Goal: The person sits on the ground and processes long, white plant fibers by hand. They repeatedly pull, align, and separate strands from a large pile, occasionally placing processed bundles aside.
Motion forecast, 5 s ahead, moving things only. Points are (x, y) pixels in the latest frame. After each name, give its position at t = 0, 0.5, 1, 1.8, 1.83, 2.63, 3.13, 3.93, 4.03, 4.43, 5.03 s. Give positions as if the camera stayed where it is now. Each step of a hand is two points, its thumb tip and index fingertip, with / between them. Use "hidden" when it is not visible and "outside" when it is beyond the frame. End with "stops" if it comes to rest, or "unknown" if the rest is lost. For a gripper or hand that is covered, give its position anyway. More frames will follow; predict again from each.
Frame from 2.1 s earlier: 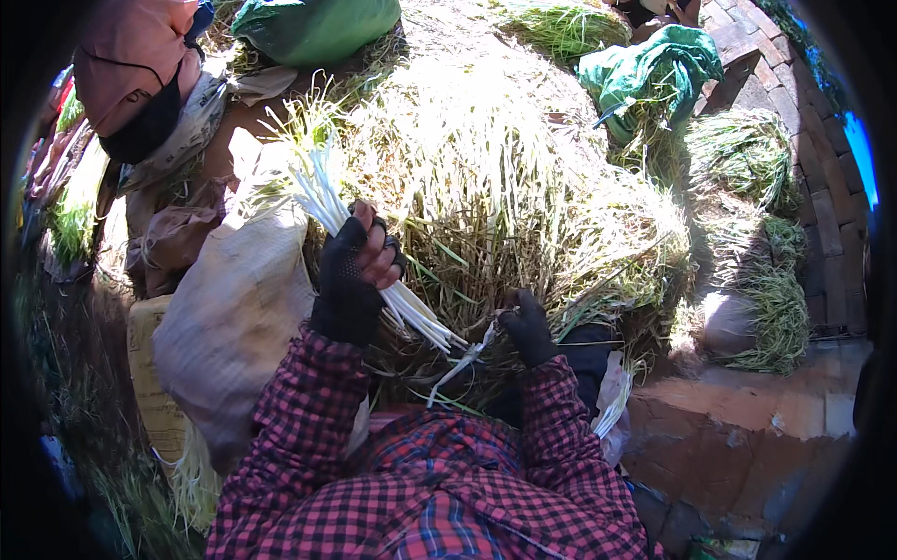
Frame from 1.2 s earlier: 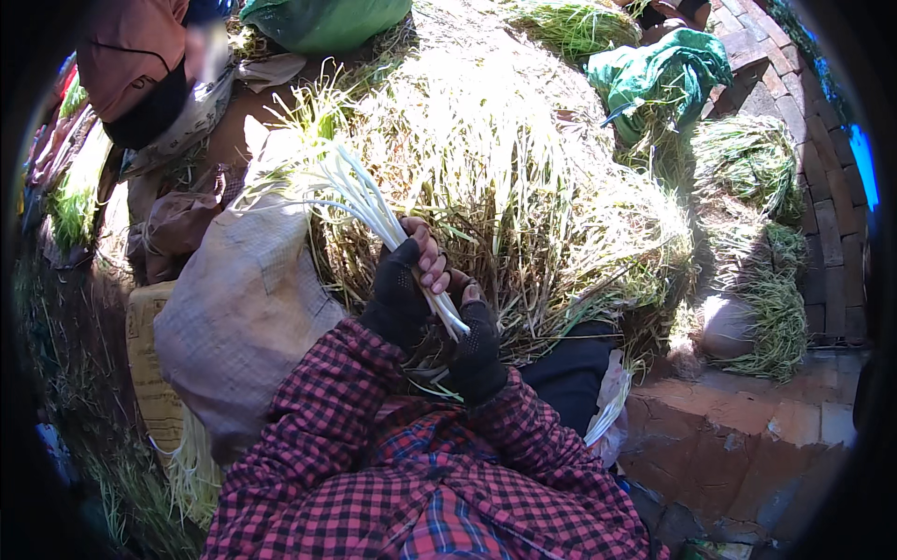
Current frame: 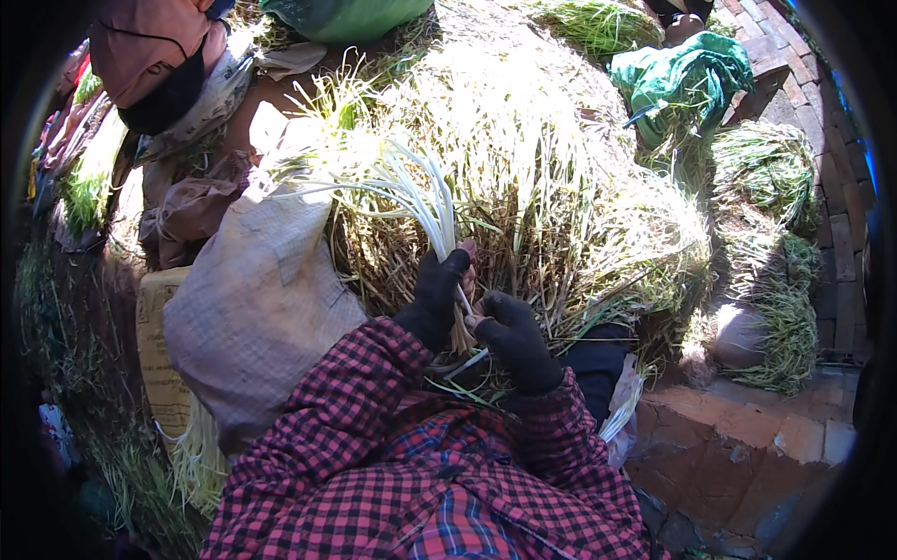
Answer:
bundle of peeled white stalks: (443, 241) (423, 210) (447, 240) (456, 241) (456, 241) (432, 232) (445, 240) (430, 232) (429, 231) (424, 226) (351, 202)
single pale green stalk: hidden hidden (498, 255) (492, 249) (491, 249) (467, 244) (476, 236) (465, 260) (462, 259) (463, 249) (416, 228)
left hand: (469, 242)/(469, 255) (449, 208)/(453, 228) (482, 257)/(474, 244) (479, 275)/(478, 256) (478, 275)/(477, 256) (481, 263)/(459, 242) (481, 270)/(465, 251) (460, 249)/(448, 234) (461, 246)/(447, 231) (453, 236)/(438, 214) (380, 195)/(369, 178)
right hand: (470, 323)/(476, 323) (516, 273)/(525, 272) (478, 343)/(489, 330) (485, 302)/(483, 304) (486, 303)/(484, 305) (561, 301)/(568, 299) (479, 251)/(477, 254) (503, 321)/(501, 316) (515, 328)/(518, 323) (469, 326)/(470, 317) (534, 305)/(547, 274)

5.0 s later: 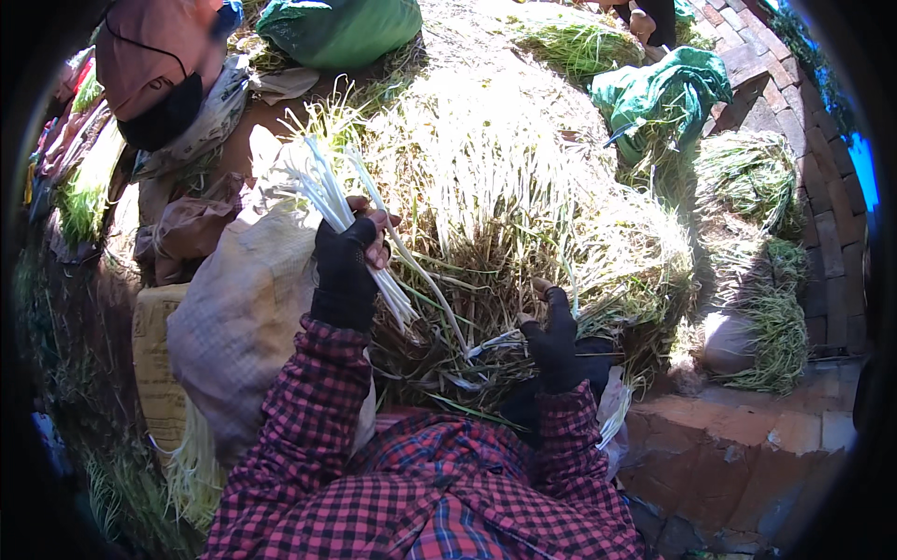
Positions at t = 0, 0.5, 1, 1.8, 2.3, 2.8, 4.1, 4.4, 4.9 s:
bundle of peeled white stalks: (343, 224) (437, 249) (380, 223) (385, 236) (437, 257) (425, 253) (403, 246) (379, 238) (351, 230)
single pale green stalk: (404, 249) (472, 258) (400, 240) hidden hidden hidden hidden hidden hidden
single pale green stalk: hidden hidden hidden (470, 254) (468, 257) (454, 256) (435, 252) (423, 256) (416, 256)
left hand: (371, 218)/(360, 202) (459, 260)/(454, 246) (393, 215)/(401, 214) (423, 240)/(416, 238) (462, 285)/(454, 266) (457, 274)/(446, 254) (432, 257)/(421, 238) (409, 247)/(398, 230) (389, 232)/(381, 226)
right hand: (517, 321)/(529, 291) (467, 308)/(457, 309) (488, 258)/(490, 260) (470, 326)/(474, 308) (468, 309)/(460, 298) (521, 313)/(527, 313) (468, 292)/(471, 290) (483, 321)/(491, 320) (573, 351)/(580, 351)

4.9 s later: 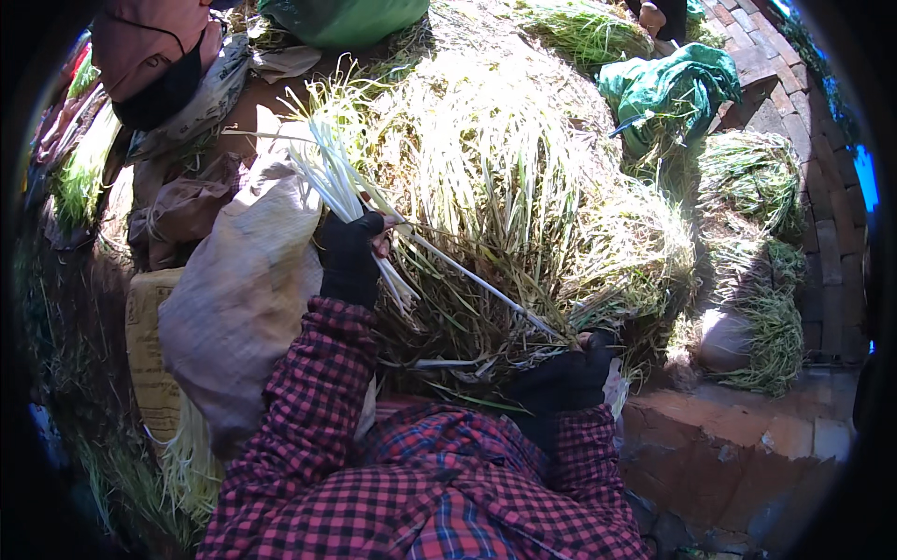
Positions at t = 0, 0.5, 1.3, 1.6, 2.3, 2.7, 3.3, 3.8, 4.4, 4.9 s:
bundle of peeled white stalks: (350, 213) (343, 205) (389, 214) (447, 248) (439, 286) (420, 285) (445, 289) (445, 287) (458, 279) (461, 279)
single pale green stalk: (418, 241) (405, 232) (538, 216) hidden hidden hidden hidden hidden hidden hidden
left hand: (391, 215)/(383, 209) (378, 207)/(368, 192) (420, 220)/(416, 207) (464, 267)/(466, 263) (457, 316)/(457, 314) (440, 314)/(439, 309) (448, 326)/(447, 323) (450, 322)/(448, 320) (454, 328)/(453, 319) (458, 334)/(457, 317)
right hand: (574, 342)/(581, 342) (610, 321)/(622, 307) (523, 298)/(515, 297) (449, 318)/(444, 310) (515, 217)/(517, 223) (518, 253)/(516, 249) (491, 236)/(488, 247) (513, 238)/(518, 249) (480, 251)/(481, 245) (464, 263)/(470, 258)

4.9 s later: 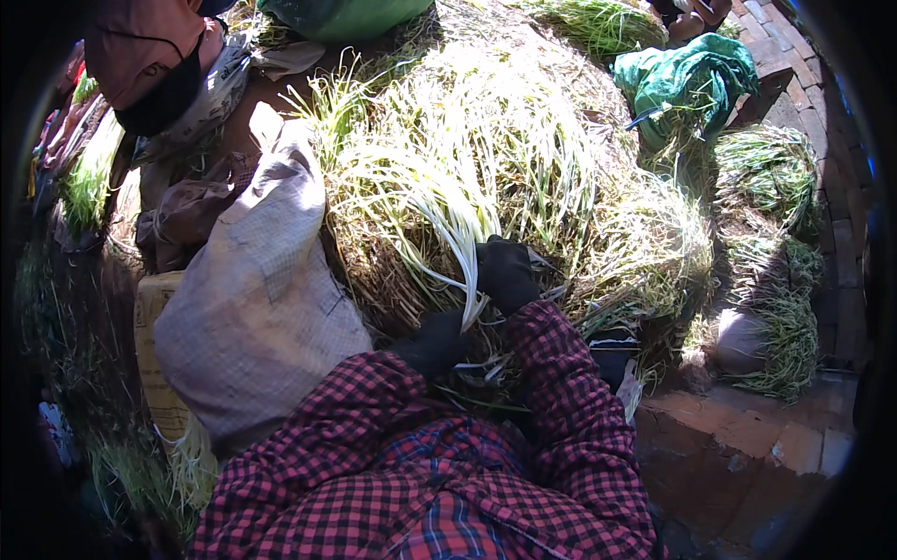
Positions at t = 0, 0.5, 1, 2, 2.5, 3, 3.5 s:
bundle of peeled white stalks: (469, 280) (478, 289) (310, 210) (421, 247) (428, 249) (417, 244) (405, 242)
single pale green stalk: hidden hidden hidden (456, 267) (465, 255) (450, 253) (441, 250)
left hand: (466, 337)/(466, 319) (471, 336)/(474, 314) (350, 213)/(361, 208) (454, 271)/(443, 256) (459, 277)/(451, 250) (448, 266)/(438, 249) (441, 261)/(432, 242)
right hand: (473, 263)/(480, 258) (530, 235)/(529, 235) (585, 264)/(580, 269) (461, 342)/(470, 330) (467, 303)/(467, 295) (457, 295)/(458, 296) (459, 298)/(463, 299)

